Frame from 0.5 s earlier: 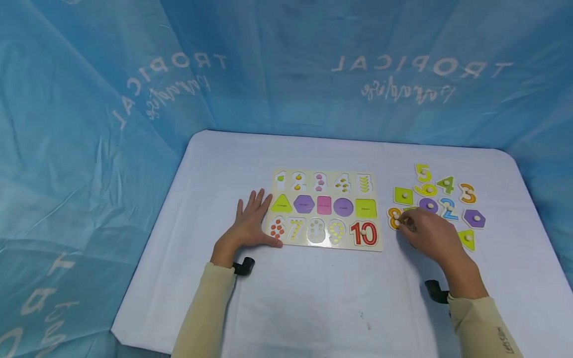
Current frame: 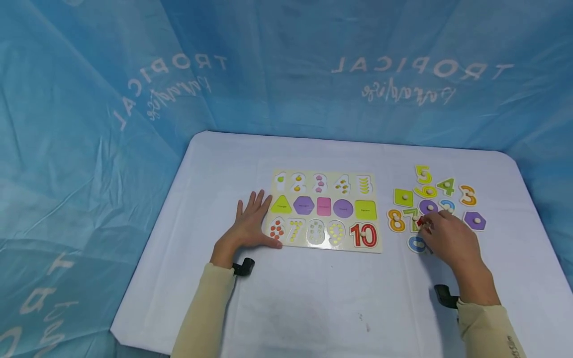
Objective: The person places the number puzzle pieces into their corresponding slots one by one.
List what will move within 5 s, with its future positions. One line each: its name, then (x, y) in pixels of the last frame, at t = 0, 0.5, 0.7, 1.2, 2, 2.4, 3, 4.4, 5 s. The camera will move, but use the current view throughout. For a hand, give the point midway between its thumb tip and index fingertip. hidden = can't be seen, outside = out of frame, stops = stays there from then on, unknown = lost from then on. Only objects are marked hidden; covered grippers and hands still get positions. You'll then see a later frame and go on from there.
red number 1 puzzle piece: (423, 222) (424, 223) (423, 221) (413, 220) (383, 200) (366, 195) (339, 191) (299, 184) (286, 183)
right hand: (424, 229) (424, 232) (425, 228) (415, 224) (385, 203) (369, 198) (343, 192) (303, 184) (290, 184)

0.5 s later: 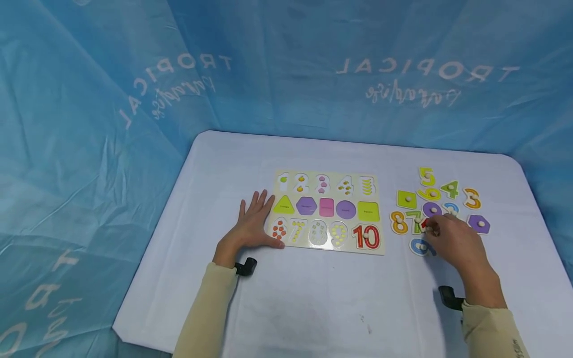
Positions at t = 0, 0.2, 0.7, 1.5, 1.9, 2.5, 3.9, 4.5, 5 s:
red number 1 puzzle piece: (427, 226) (427, 223) (416, 222) (386, 202) (369, 196) (343, 192) (302, 184) (289, 183) (281, 182)
right hand: (427, 234) (428, 230) (418, 226) (388, 205) (372, 200) (346, 193) (306, 185) (293, 184) (284, 182)

